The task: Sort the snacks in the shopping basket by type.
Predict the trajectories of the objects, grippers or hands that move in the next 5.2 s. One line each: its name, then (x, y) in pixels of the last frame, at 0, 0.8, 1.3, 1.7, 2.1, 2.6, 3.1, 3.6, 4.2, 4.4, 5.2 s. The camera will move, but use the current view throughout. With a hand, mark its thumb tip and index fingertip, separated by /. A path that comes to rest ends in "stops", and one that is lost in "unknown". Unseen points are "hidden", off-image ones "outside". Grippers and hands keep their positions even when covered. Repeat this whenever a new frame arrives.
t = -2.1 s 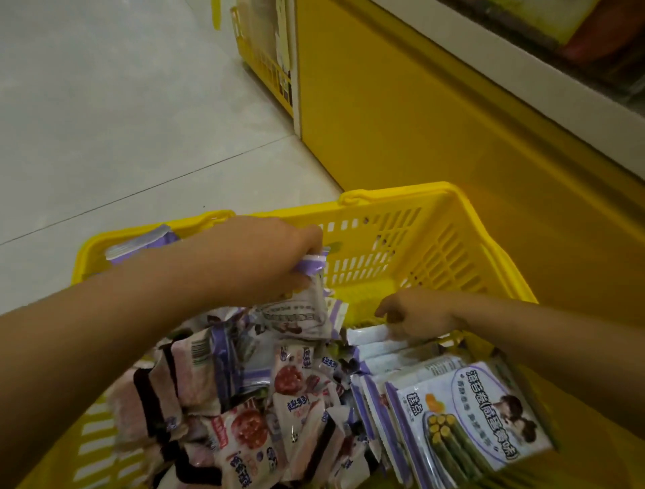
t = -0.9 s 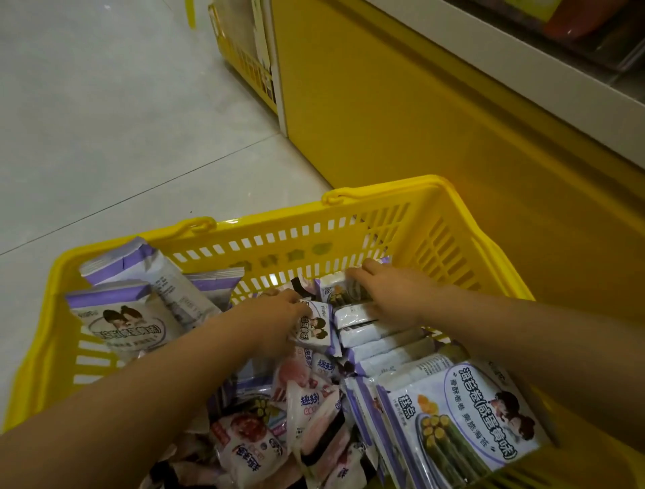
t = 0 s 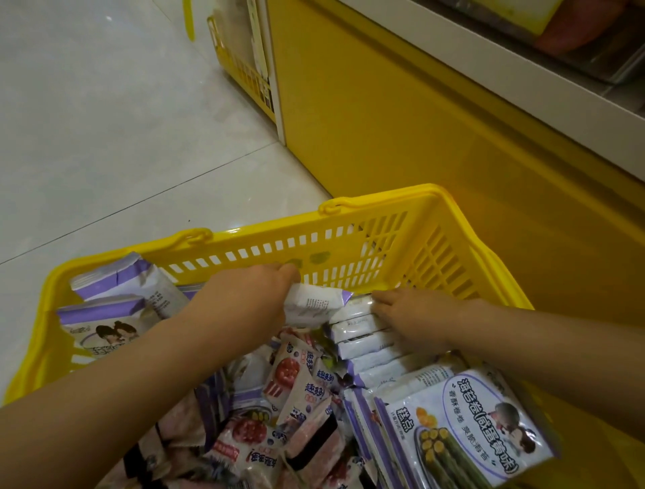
white and purple seaweed roll packet: (312, 305) (361, 275) (360, 282) (348, 289) (330, 298) (330, 298) (330, 298) (330, 298) (330, 298) (330, 298) hidden
white and purple seaweed roll packet: (109, 329) (109, 329) (109, 329) (109, 329) (129, 334) (43, 321) (412, 345) (384, 354) (372, 353) stops
white and purple seaweed roll packet: (141, 285) (141, 285) (141, 285) (141, 285) (141, 285) (141, 285) (141, 285) (141, 285) (216, 310) (295, 278) (353, 274)
left hand: (291, 294)/(302, 264) (342, 310)/(322, 282) (347, 310)/(347, 308) (241, 312)/(264, 283) (122, 355)/(121, 277) (40, 301)/(23, 248) (237, 357)/(254, 326) (224, 370)/(232, 330) (213, 371)/(224, 330) (214, 370)/(226, 329) (212, 382)/(226, 342)
right hand: (399, 337)/(369, 305) (384, 312)/(355, 265) (388, 322)/(356, 286) (285, 321)/(273, 289) (130, 365)/(143, 294) (90, 307)/(91, 234) (403, 348)/(370, 306) (339, 324)/(353, 313) (254, 306)/(252, 288) (332, 268)/(309, 239) (321, 313)/(310, 288)

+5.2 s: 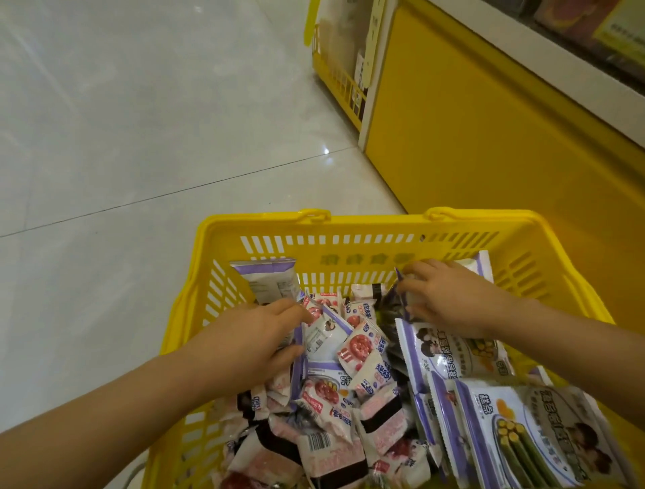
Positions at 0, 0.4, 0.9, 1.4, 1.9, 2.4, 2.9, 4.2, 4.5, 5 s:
white and purple seaweed roll packet: (456, 274) (433, 290) (433, 290) (433, 290) hidden hidden hidden hidden hidden hidden
bunch of white and purple seaweed roll packets: (297, 358) (284, 344) (276, 337) (393, 281) (458, 309) (466, 299) (468, 300) (464, 289) stops
white and purple seaweed roll packet: (269, 280) (269, 280) (269, 280) (269, 280) (269, 280) (269, 280) (269, 280) (275, 286) (282, 280) (482, 264)
bunch of small pink snack packets: (333, 413) (333, 413) (333, 413) (333, 413) (333, 413) (333, 413) (333, 413) (333, 413) (333, 413) (329, 388)
left hand: (310, 341)/(321, 311) (267, 391)/(280, 343) (255, 393)/(259, 359) (272, 345)/(285, 314) (416, 328)/(403, 275) (445, 325)/(417, 268) (428, 327)/(424, 290) (239, 304)/(255, 298) (256, 295)/(270, 296) (371, 346)/(380, 329)
right hand: (400, 306)/(388, 282) (273, 335)/(277, 299) (266, 340)/(269, 311) (395, 272)/(380, 244) (471, 309)/(441, 257) (458, 343)/(436, 260) (467, 337)/(434, 263) (275, 288)/(279, 267) (293, 274)/(295, 279) (457, 221)/(441, 224)

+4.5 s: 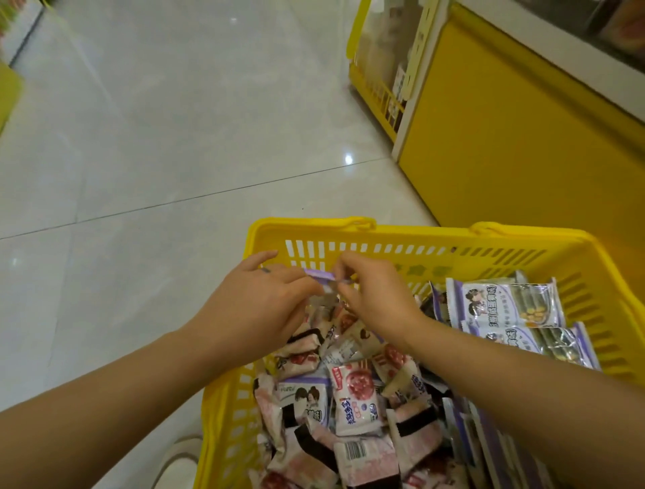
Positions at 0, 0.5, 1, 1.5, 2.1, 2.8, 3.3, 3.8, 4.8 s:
white and purple seaweed roll packet: (322, 284) (531, 282) (513, 291) (524, 289) (524, 290) (524, 290) (531, 306) hidden hidden
white and purple seaweed roll packet: hidden hidden hidden hidden (374, 394) (380, 390) (465, 291) (528, 309) (525, 308)
bunch of small pink snack packets: (353, 408) (360, 396) (354, 438) (359, 413) (340, 392) (391, 405) (391, 405) (391, 405) (390, 447)
left hand: (304, 298)/(315, 300) (412, 357)/(419, 340) (423, 450)/(429, 393) (417, 419)/(432, 377) (317, 314)/(340, 265) (376, 393)/(367, 373) (444, 264)/(432, 266) (480, 289)/(482, 275) (445, 460)/(441, 442)
right hand: (334, 280)/(338, 284) (509, 237)/(489, 239) (478, 376)/(446, 312) (473, 371)/(459, 327) (471, 373)/(456, 324) (465, 361)/(450, 335) (530, 278)/(513, 255) (493, 327)/(484, 265) (497, 322)/(478, 266)

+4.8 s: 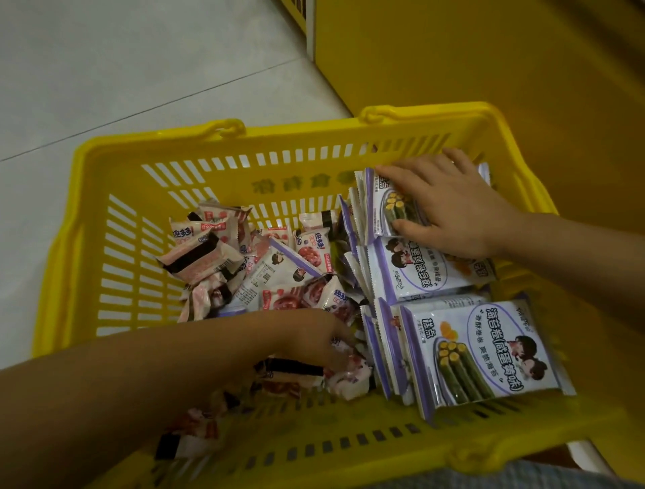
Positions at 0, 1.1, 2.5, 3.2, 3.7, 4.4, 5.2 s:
white and purple seaweed roll packet: (423, 202) (429, 199) (410, 195) (410, 195) (410, 195) hidden hidden
white and purple seaweed roll packet: (270, 279) (270, 279) (238, 297) (269, 276) (285, 261) (305, 204) (456, 274)
white and purple seaweed roll packet: hidden hidden (196, 340) (196, 340) (196, 340) (191, 255) (416, 157)
bunch of small pink snack packets: (292, 363) (249, 289) (197, 252) (216, 239) (226, 240) (279, 325) (279, 325)
left hand: (358, 361)/(361, 346) (267, 296)/(258, 261) (180, 257)/(177, 209) (204, 296)/(221, 282) (235, 303)/(238, 282) (174, 178)/(164, 189) (336, 148)/(337, 142)
right hand: (394, 222)/(379, 164) (372, 233)/(353, 216) (267, 304)/(249, 262) (303, 269)/(297, 242) (316, 246)/(307, 220) (343, 227)/(345, 205) (501, 230)/(488, 219)

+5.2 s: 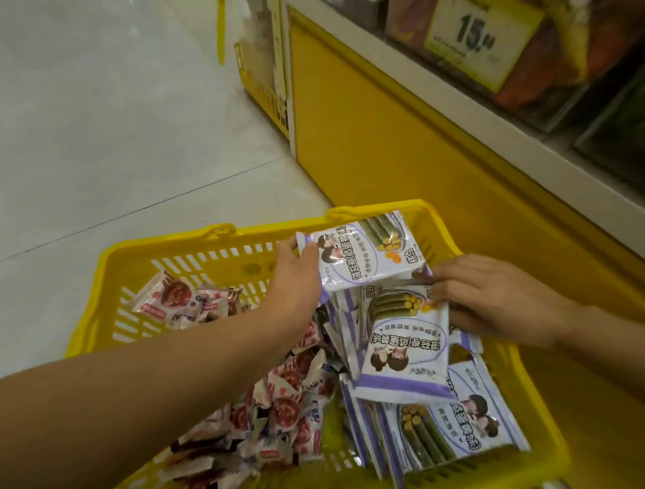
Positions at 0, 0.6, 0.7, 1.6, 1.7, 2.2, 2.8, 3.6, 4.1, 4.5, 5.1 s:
white and purple seaweed roll packet: (363, 250) (403, 245) (401, 245) (389, 251) stops
bunch of small pink snack packets: (272, 398) (272, 398) (272, 398) (272, 398) (257, 382) (253, 367) (250, 362) (222, 393) (231, 382) (235, 385) (254, 385)
left hand: (308, 240)/(309, 234) (314, 230)/(343, 239) (330, 233)/(358, 237) (317, 303)/(318, 288) (315, 349)/(321, 327) (324, 391)/(333, 359) (298, 426)/(318, 378) (215, 430)/(216, 389) outside/(230, 425) (295, 330)/(308, 296) (313, 356)/(317, 311)
right hand: (433, 303)/(427, 293) (443, 259)/(448, 241) (432, 268)/(430, 242) (354, 321)/(331, 291) (339, 336)/(315, 296) (345, 309)/(332, 267) (352, 315)/(350, 294) (351, 311)/(355, 295) stops

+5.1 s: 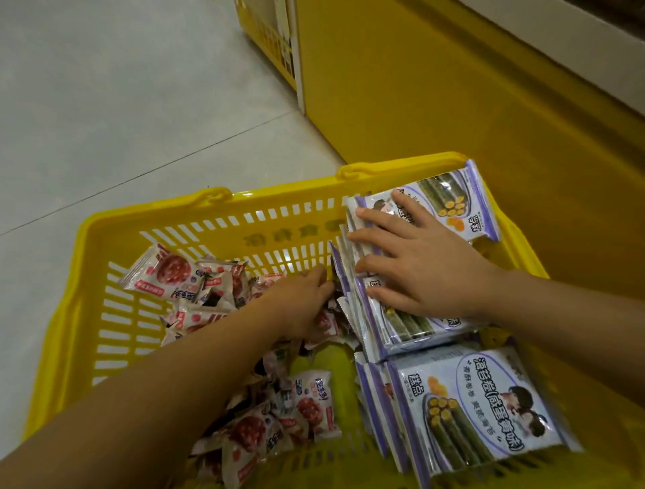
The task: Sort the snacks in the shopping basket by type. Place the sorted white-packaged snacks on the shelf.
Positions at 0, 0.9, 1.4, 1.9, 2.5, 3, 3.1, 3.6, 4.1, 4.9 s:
white and purple seaweed roll packet: (421, 321) (421, 321) (421, 321) (421, 321) (421, 321) (421, 321) (419, 313) (435, 296) hidden (123, 213)
white and purple seaweed roll packet: (425, 209) (425, 209) (425, 209) (425, 209) (416, 208) (300, 201) (300, 211) (302, 224) hidden outside
bunch of small pink snack packets: (267, 358) (258, 353) (232, 362) (235, 358) (250, 359) stops
left hand: (326, 332)/(331, 283) (304, 327)/(311, 252) (187, 409)/(205, 321) (321, 334)/(332, 289) (366, 208)/(342, 189) (273, 191)/(284, 177) (272, 195)/(283, 182) (284, 200)/(295, 177) (173, 101)/(197, 96) (114, 185)/(99, 171)
right hand: (367, 286)/(368, 267) (368, 287)/(368, 269) (367, 287)/(370, 270) (373, 286)/(356, 245) (412, 255)/(406, 174) (380, 316)/(356, 251) (377, 345)/(338, 275) (397, 334)/(361, 273) unknown

